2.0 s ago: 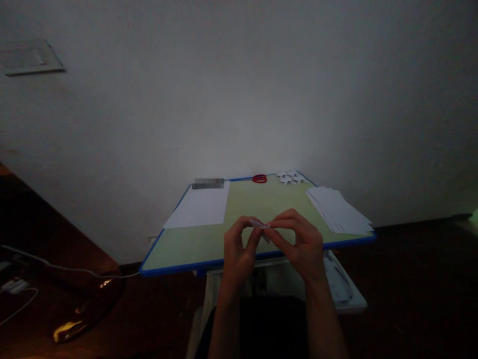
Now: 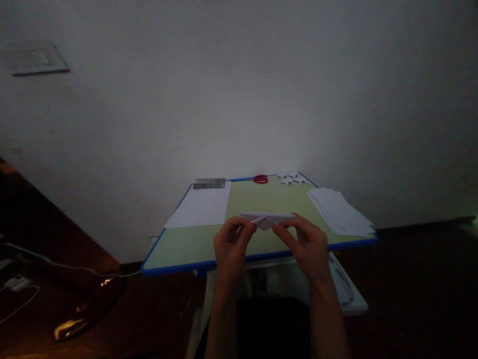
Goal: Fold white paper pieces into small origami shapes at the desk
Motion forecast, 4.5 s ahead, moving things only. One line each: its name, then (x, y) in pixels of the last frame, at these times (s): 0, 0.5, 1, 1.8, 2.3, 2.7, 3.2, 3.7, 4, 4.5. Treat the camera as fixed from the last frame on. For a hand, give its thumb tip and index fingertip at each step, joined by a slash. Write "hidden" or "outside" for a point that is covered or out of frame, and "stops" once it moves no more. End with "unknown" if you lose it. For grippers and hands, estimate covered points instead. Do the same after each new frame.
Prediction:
folded white origami paper: (266, 219) (266, 222) (268, 224) (271, 242) (278, 262) (279, 262) (280, 264) (281, 260) (276, 259) (276, 260)
left hand: (255, 225)/(250, 228) (253, 226)/(249, 228) (257, 229)/(253, 219) (269, 246)/(268, 243) (276, 265)/(275, 261) (279, 267)/(280, 262) (280, 267)/(282, 266) (278, 266)/(279, 260) (275, 261)/(277, 258) (279, 262)/(279, 262)
right hand: (274, 229)/(278, 232) (275, 231)/(277, 233) (278, 232)/(282, 234) (274, 246)/(277, 242) (279, 265)/(281, 256) (279, 262)/(282, 262) (278, 262)/(281, 265) (280, 259)/(283, 260) (281, 264)/(281, 257) (278, 264)/(280, 260)

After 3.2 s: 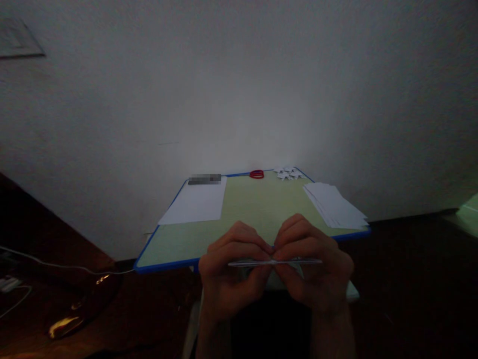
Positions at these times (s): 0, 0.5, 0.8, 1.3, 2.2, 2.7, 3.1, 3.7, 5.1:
folded white origami paper: (273, 262) (274, 258) (270, 257) (270, 258) (286, 242) (285, 246) (284, 246) (285, 246) (277, 247)
left hand: (274, 266)/(275, 264) (271, 264)/(272, 259) (269, 259)/(270, 257) (272, 260)/(272, 261) (244, 239)/(246, 238) (249, 237)/(254, 236) (248, 237)/(253, 236) (249, 237)/(252, 235) (251, 244)/(249, 246)
right hand: (272, 260)/(274, 264) (273, 257)/(276, 259) (275, 262)/(275, 256) (271, 262)/(273, 259) (294, 241)/(301, 237) (291, 240)/(294, 239) (292, 240)/(293, 238) (292, 240)/(294, 238) (275, 250)/(279, 244)

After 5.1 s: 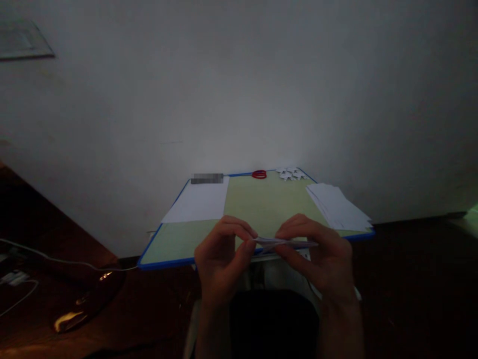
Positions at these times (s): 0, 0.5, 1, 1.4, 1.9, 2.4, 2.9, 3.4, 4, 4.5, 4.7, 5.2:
folded white origami paper: (279, 243) (271, 245) (274, 242) (274, 242) (275, 242) (274, 243) (268, 226) (270, 219) stops
left hand: (254, 241)/(251, 242) (265, 248)/(266, 250) (265, 245)/(273, 244) (267, 245)/(274, 245) (268, 245)/(274, 247) (265, 244)/(270, 244) (249, 231)/(250, 235) (260, 236)/(265, 232) (264, 236)/(272, 230) (262, 236)/(270, 228) (263, 233)/(270, 227) (251, 219)/(253, 224)
right hand: (277, 247)/(281, 241) (275, 249)/(272, 247) (280, 246)/(276, 246) (280, 246)/(276, 247) (282, 247)/(278, 248) (281, 245)/(278, 245) (273, 214)/(275, 210) (275, 238)/(277, 239) (273, 232)/(271, 233) (272, 229)/(272, 234) (270, 228)/(271, 231) (276, 215)/(273, 212)

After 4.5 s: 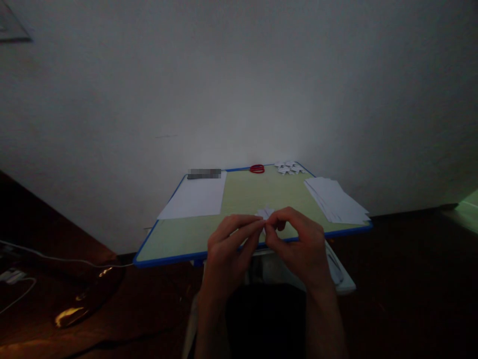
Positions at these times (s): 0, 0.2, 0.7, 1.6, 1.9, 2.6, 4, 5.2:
folded white origami paper: (265, 213) (265, 213) (265, 213) (263, 222) (262, 216) (260, 220) (253, 218) (253, 216)
left hand: (259, 232)/(267, 224) (260, 229)/(268, 222) (248, 215)/(250, 220) (257, 231)/(257, 211) (259, 224)/(256, 221) (260, 221)/(253, 216) (253, 237)/(256, 231) (252, 227)/(255, 229)
right hand: (269, 225)/(270, 231) (268, 224)/(269, 227) (274, 210)/(270, 207) (268, 222)/(265, 201) (268, 220)/(267, 206) (265, 219)/(267, 210) (254, 235)/(253, 234) (257, 227)/(255, 228)

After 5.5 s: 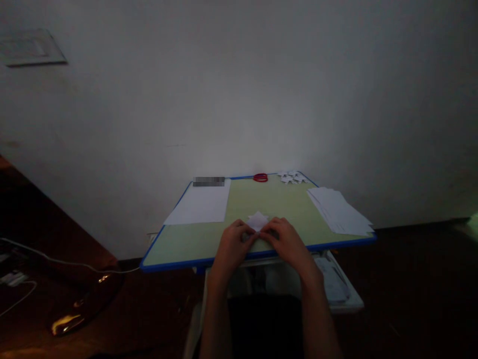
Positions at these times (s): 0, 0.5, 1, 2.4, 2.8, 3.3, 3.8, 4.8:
left hand: (257, 235)/(257, 237) (253, 234)/(255, 233) (252, 231)/(255, 232) (252, 231)/(257, 230) (258, 237)/(261, 232) (262, 238)/(262, 238) (263, 248)/(263, 235) (265, 248)/(266, 238)
right hand: (260, 234)/(260, 236) (263, 233)/(257, 230) (267, 233)/(259, 228) (262, 231)/(257, 228) (263, 232)/(256, 228) (267, 231)/(256, 229) (268, 228)/(257, 229) (268, 219)/(266, 211)

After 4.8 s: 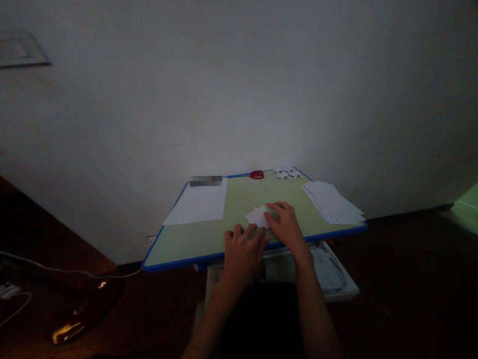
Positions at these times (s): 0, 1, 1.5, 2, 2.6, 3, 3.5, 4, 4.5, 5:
folded white origami paper: (258, 216) (255, 205) (258, 211) (255, 215) (255, 218) (260, 216) (263, 214) (265, 221) (255, 222) (257, 221)
left hand: (265, 240)/(266, 231) (252, 206)/(248, 204) (252, 210)/(250, 211) (250, 209)/(250, 213) (249, 210)/(250, 212) (254, 208)/(253, 209) (255, 209)/(252, 212) (258, 212)/(255, 216) (254, 208)/(252, 209) (253, 206)/(254, 209)
right hand: (267, 213)/(265, 206) (262, 206)/(265, 199) (255, 213)/(257, 215) (253, 216)/(254, 217) (252, 218)/(253, 220) (254, 213)/(253, 210) (258, 210)/(258, 211) (260, 211)/(261, 210) (259, 210)/(262, 214) (262, 208)/(263, 214)

